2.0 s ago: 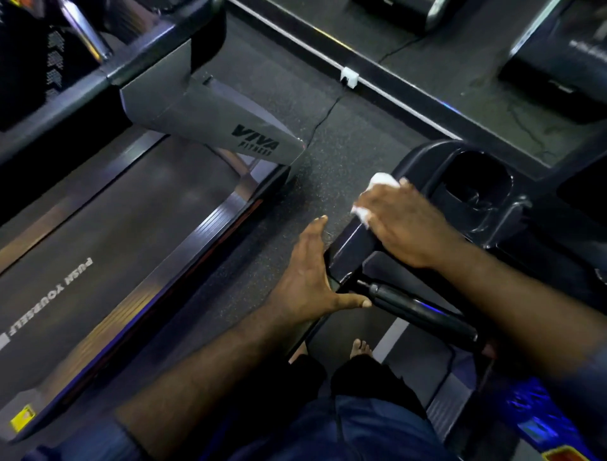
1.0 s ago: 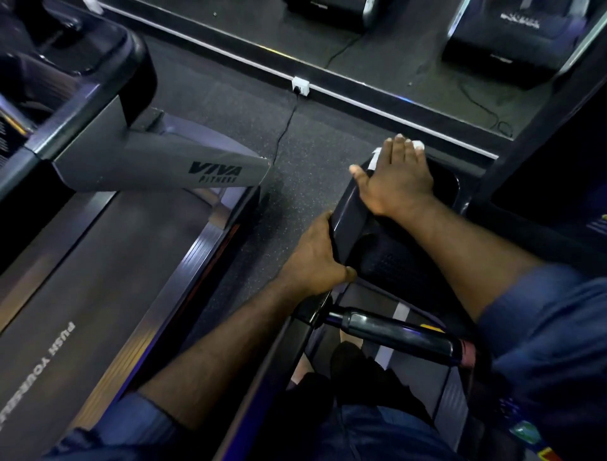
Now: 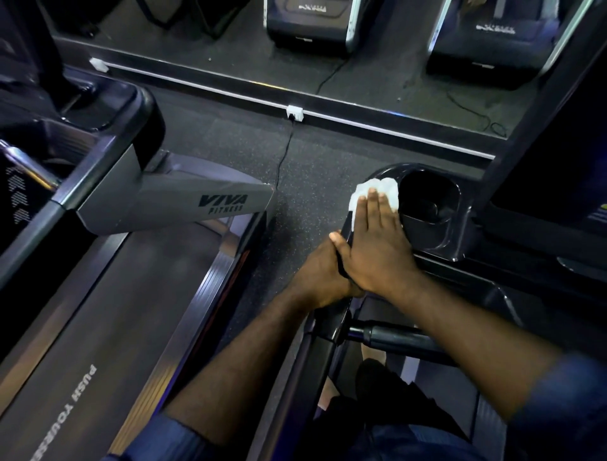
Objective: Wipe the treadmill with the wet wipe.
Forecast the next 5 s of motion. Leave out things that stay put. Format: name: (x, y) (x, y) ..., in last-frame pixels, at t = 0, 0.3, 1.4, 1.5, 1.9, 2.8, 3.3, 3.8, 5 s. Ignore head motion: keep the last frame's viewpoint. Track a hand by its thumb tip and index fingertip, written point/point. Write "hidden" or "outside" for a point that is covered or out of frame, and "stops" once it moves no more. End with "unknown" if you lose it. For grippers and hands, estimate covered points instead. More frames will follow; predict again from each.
white wet wipe: (375, 192) (396, 165) (363, 283) (373, 278) (399, 284) (408, 258) (413, 244) (400, 206) hidden
left hand: (359, 291)/(350, 250) (360, 293)/(343, 234) (372, 318)/(324, 265) (371, 320)/(329, 267) (408, 325)/(388, 290) (419, 329)/(382, 299) (381, 252)/(364, 218) (402, 243)/(367, 195) (413, 257)/(366, 186)
right hand: (334, 229)/(370, 191) (348, 196)/(383, 167) (407, 290)/(381, 291) (409, 295)/(383, 287) (429, 304)/(409, 292) (489, 313)/(474, 296) (433, 247)/(419, 244) (407, 230)/(396, 221) (359, 168)/(382, 198)

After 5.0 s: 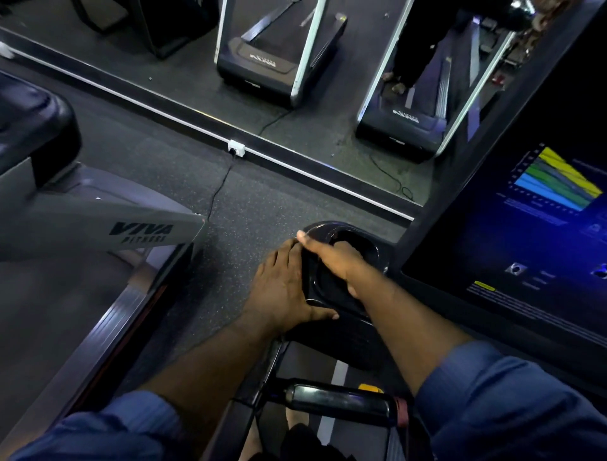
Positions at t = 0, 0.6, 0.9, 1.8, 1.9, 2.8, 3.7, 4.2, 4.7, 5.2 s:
white wet wipe: hidden (348, 251) (338, 283) (302, 400) (310, 399) (294, 389) (365, 413) (378, 404) (356, 413) (288, 441)
left hand: (337, 314)/(299, 241) (336, 315)/(299, 241) (337, 316)/(297, 242) (283, 384)/(255, 334) (280, 416)/(245, 353) (276, 414)/(280, 375) (270, 421)/(275, 387) (261, 416)/(275, 387) (259, 418)/(269, 388) (272, 426)/(274, 383)
right hand: (294, 225)/(313, 252) (303, 266)/(336, 258) (301, 260)/(337, 265) (320, 406)/(298, 393) (316, 443)/(305, 411) (290, 414)/(290, 412) (359, 424)/(368, 409) (369, 428)/(361, 400) (330, 431)/(343, 414) (307, 432)/(308, 430)

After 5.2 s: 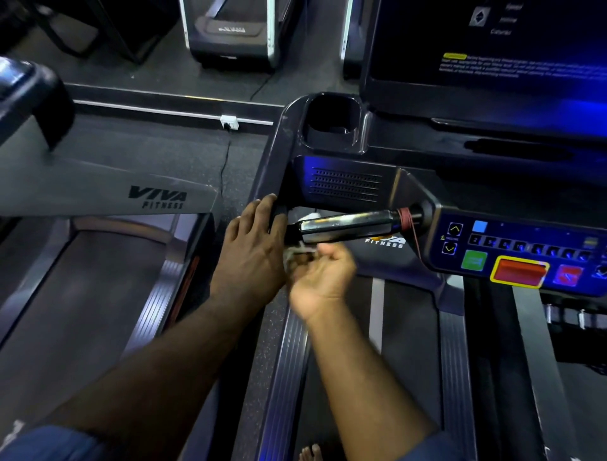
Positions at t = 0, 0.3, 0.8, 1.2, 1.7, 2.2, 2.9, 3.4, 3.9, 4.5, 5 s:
white wet wipe: (300, 253) (308, 215) (335, 245) (376, 220) (372, 210) (279, 164) (226, 301) (203, 350) (217, 335) (200, 354) outside
left hand: (285, 252)/(280, 221) (286, 246)/(279, 209) (279, 255)/(285, 211) (276, 251)/(281, 209) (278, 249)/(281, 208) (277, 261)/(238, 251) (256, 334)/(216, 347) (233, 429)/(188, 419) outside/(181, 451) outside outside
right hand: (316, 244)/(315, 239) (308, 241)/(301, 220) (335, 248)/(344, 238) (400, 240)/(386, 203) (382, 222)/(376, 204) (301, 164)/(288, 157) (248, 298)/(217, 299) (235, 378)/(201, 354) (235, 379)/(216, 319) (202, 442)/(199, 343) outside/(163, 427)

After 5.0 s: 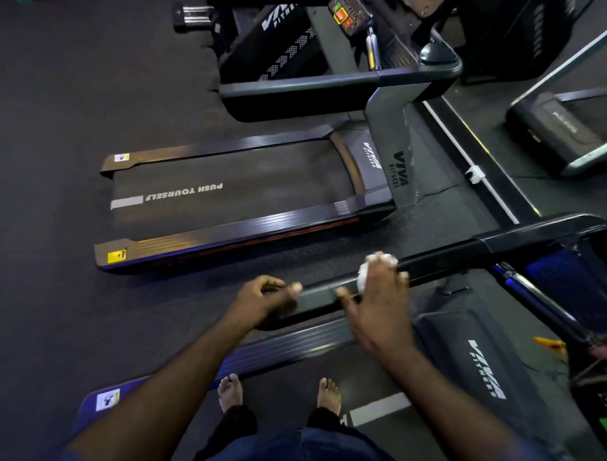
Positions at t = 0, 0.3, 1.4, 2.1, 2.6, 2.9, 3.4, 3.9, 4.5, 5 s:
white wet wipe: (373, 267) (321, 287) hidden hidden hidden (448, 239) (457, 267) (466, 270) (402, 295) (387, 297)
left hand: (303, 290)/(285, 290) (242, 263)/(268, 293) (260, 255)/(276, 288) (347, 232)/(350, 275) (397, 229)/(395, 267) (433, 240)/(425, 266) (441, 259)/(416, 268) (439, 262)/(410, 270) (440, 263)/(411, 271) (440, 263)/(410, 266)
right hand: (346, 289)/(381, 258) (303, 315)/(330, 272) (301, 280)/(314, 285) (390, 252)/(396, 259) (420, 236)/(429, 246) (447, 236)/(443, 244) (454, 271)/(467, 268) (465, 263)/(459, 266) (411, 298)/(406, 283) (396, 301)/(394, 287)

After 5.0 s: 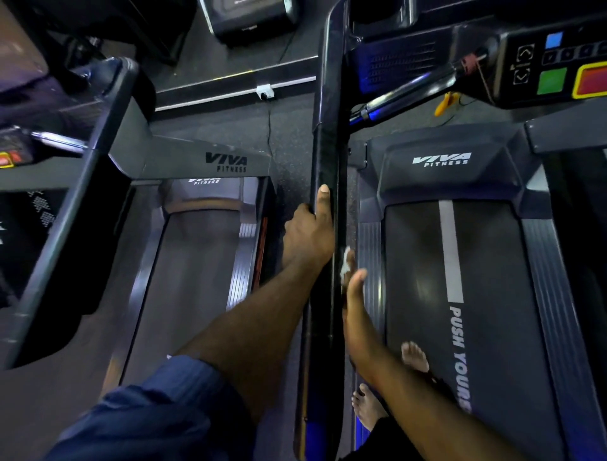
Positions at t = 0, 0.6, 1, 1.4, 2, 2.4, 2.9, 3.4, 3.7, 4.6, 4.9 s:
white wet wipe: (345, 263) (344, 241) (344, 315) (345, 405) (347, 423) (348, 413) (350, 369) (353, 305) (353, 211) (349, 169) (348, 154)
left hand: (326, 185)/(320, 212) (327, 185)/(322, 221) (334, 189)/(318, 219) (353, 297)/(303, 261) (343, 311)/(312, 289) (344, 310)/(309, 283) (348, 305)/(300, 275) (354, 316)/(303, 273) (353, 233)/(315, 210) (349, 205)/(314, 187) (343, 183)/(314, 185)
right hand: (353, 265)/(337, 244) (350, 252)/(339, 232) (357, 316)/(347, 289) (353, 445)/(341, 358) (380, 442)/(330, 388) (403, 394)/(320, 380) (391, 323)/(343, 374) (370, 251)/(323, 301) (395, 171)/(339, 210) (355, 134)/(322, 164) (359, 143)/(332, 155)

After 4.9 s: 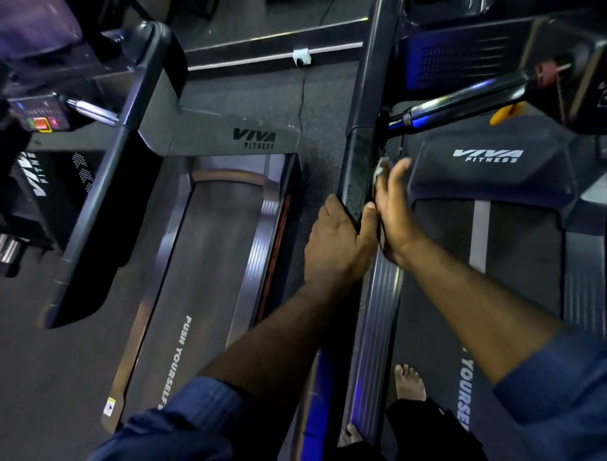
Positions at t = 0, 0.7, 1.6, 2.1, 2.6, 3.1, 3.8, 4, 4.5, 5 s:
white wet wipe: (381, 167) (357, 313) (553, 341) outside (600, 111) outside outside outside outside outside
left hand: (372, 204)/(340, 196) (318, 318)/(330, 325) (567, 279)/(522, 351) outside (573, 128)/(531, 71) (589, 133)/outside (594, 133)/outside (596, 133)/outside (592, 131)/outside outside
right hand: (396, 162)/(364, 162) (346, 329)/(348, 306) (558, 322)/(554, 332) outside (600, 138)/(594, 114) outside/(606, 99) outside outside outside outside

